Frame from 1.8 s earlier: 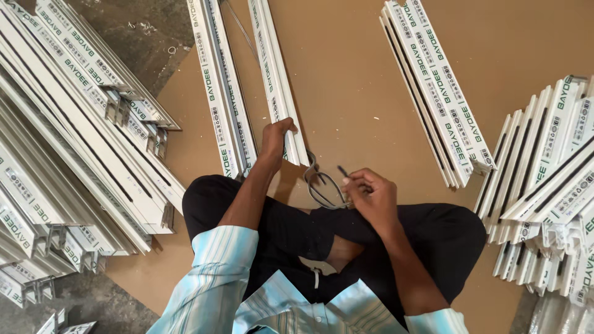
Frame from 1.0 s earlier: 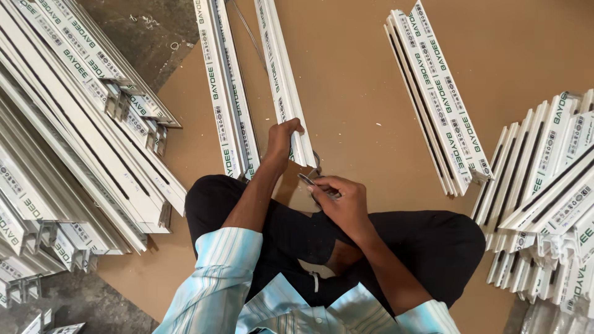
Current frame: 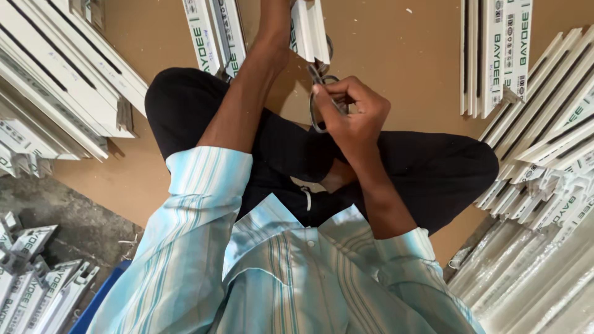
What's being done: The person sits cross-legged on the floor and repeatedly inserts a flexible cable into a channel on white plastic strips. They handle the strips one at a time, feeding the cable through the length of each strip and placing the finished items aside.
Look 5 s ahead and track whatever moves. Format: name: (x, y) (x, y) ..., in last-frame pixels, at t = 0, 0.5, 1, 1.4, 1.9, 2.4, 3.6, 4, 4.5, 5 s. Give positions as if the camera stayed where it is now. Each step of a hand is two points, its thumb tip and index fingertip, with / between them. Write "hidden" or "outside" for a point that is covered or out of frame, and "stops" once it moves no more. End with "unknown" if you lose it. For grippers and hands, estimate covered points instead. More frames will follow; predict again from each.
white plastic profile strip: (306, 14) (315, 25) (317, 27) (319, 26) (319, 26) (319, 13) outside outside outside outside
gray flexible seal cable: (318, 104) (316, 104) (315, 102) (314, 102) (314, 102) (316, 96) (338, 67) (337, 61) (354, 44) (349, 29)
left hand: outside/(301, 12) outside/(300, 19) outside/(301, 20) outside/(301, 20) outside/(303, 19) outside/(317, 8) outside outside outside outside
right hand: (318, 86)/(323, 88) (327, 88)/(335, 96) (327, 80)/(336, 90) (328, 83)/(335, 94) (328, 80)/(336, 92) (329, 59)/(339, 72) (337, 27)/(337, 19) outside outside outside

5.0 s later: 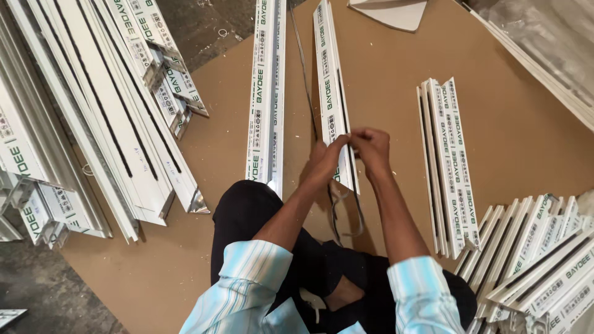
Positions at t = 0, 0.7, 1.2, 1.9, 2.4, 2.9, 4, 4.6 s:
white plastic profile strip: (332, 93) (334, 89) (334, 110) (338, 127) (335, 124) (337, 137) (333, 96) (331, 89)
gray flexible seal cable: (354, 176) (360, 163) (346, 127) (352, 139) (343, 128) (346, 145) (342, 98) (337, 90)
right hand: (350, 136)/(348, 134) (361, 172)/(359, 154) (345, 117)/(346, 113) (353, 156)/(351, 148) (341, 110)/(343, 114) (344, 122)/(343, 126) (353, 148)/(334, 157) (341, 135)/(330, 136)

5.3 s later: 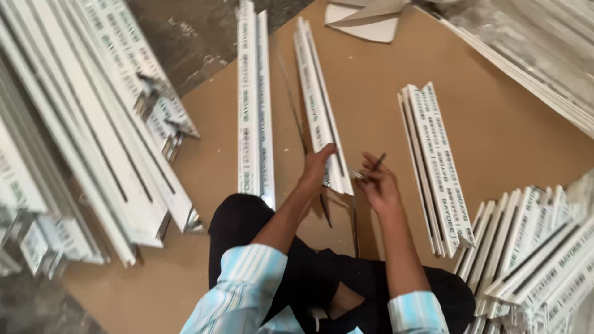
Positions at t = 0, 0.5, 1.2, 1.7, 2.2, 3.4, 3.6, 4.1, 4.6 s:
white plastic profile strip: (318, 104) (317, 105) (313, 103) (313, 99) (305, 99) (304, 103) stops
gray flexible seal cable: (355, 199) (364, 205) (349, 227) (327, 229) (333, 231) (331, 235) (331, 236) (334, 235) (337, 236)
left hand: (333, 145)/(337, 150) (334, 151)/(335, 155) (324, 145)/(328, 148) (319, 149)/(329, 151) (316, 146)/(317, 149) (318, 152)/(325, 144) (318, 153)/(322, 146) (317, 153)/(320, 151) (315, 153)/(318, 149)
right hand: (367, 168)/(364, 153) (391, 184)/(381, 180) (369, 205)/(363, 210) (360, 213)/(355, 208) (359, 214)/(353, 211) (353, 211)/(346, 210) (351, 216)/(346, 214) stops

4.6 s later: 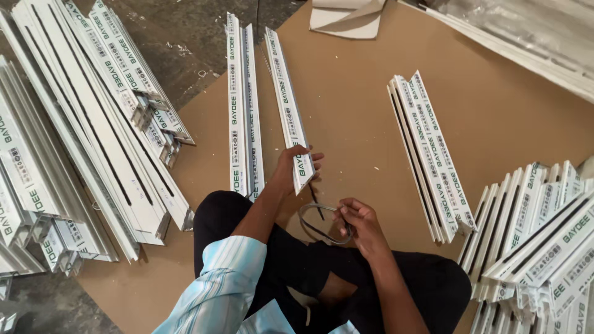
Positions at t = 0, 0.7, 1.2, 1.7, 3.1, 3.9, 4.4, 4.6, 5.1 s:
white plastic profile strip: (288, 107) (286, 106) (287, 107) (286, 106) (294, 108) (295, 113) (296, 108) (296, 109) (298, 116)
gray flexible seal cable: (319, 223) (317, 222) (316, 222) (316, 222) (316, 223) (353, 162) (391, 100) (341, 178) (331, 205)
left hand: (305, 150)/(310, 147) (300, 151)/(308, 147) (301, 151)/(309, 147) (302, 152)/(309, 148) (305, 155)/(313, 150) (307, 157)/(314, 153) (314, 155)/(322, 151) stops

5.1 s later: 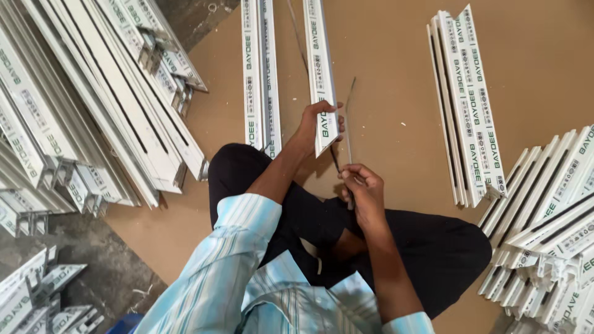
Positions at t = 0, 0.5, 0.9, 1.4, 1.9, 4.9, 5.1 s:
white plastic profile strip: (319, 60) (326, 66) (326, 55) (338, 76) (349, 140) (359, 145) (359, 145)
gray flexible seal cable: (350, 162) (355, 178) (356, 176) (361, 192) (354, 193) (354, 197) (356, 198)
left hand: (331, 109)/(340, 105) (347, 105)/(354, 108) (352, 105)/(357, 109) (360, 111)/(366, 114) (333, 116)/(357, 123) (344, 126)/(359, 125) (348, 128)/(362, 124)
right hand: (344, 172)/(342, 170) (371, 167)/(373, 157) (381, 165)/(381, 159) (364, 175)/(364, 165) (355, 165)/(356, 161) (356, 166)/(363, 169) (353, 164)/(361, 166)

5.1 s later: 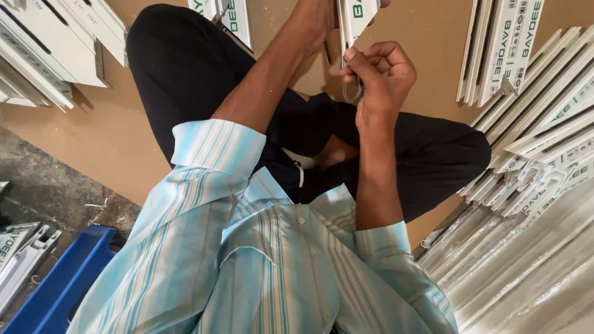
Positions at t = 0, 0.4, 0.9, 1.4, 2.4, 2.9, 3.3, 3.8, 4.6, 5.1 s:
white plastic profile strip: (357, 13) outside outside outside outside outside outside outside outside outside
gray flexible seal cable: (350, 97) (354, 90) (359, 87) (353, 82) (349, 79) (355, 74) (353, 71) (347, 66) (351, 63) (355, 66)
right hand: (353, 48)/(363, 51) (350, 50)/(357, 43) (369, 42)/(376, 34) (361, 24)/(374, 23) (364, 36)/(378, 26) (368, 42)/(374, 25) (369, 38)/(384, 22) (357, 48)/(366, 29) (362, 37)/(367, 31) (408, 11)/outside

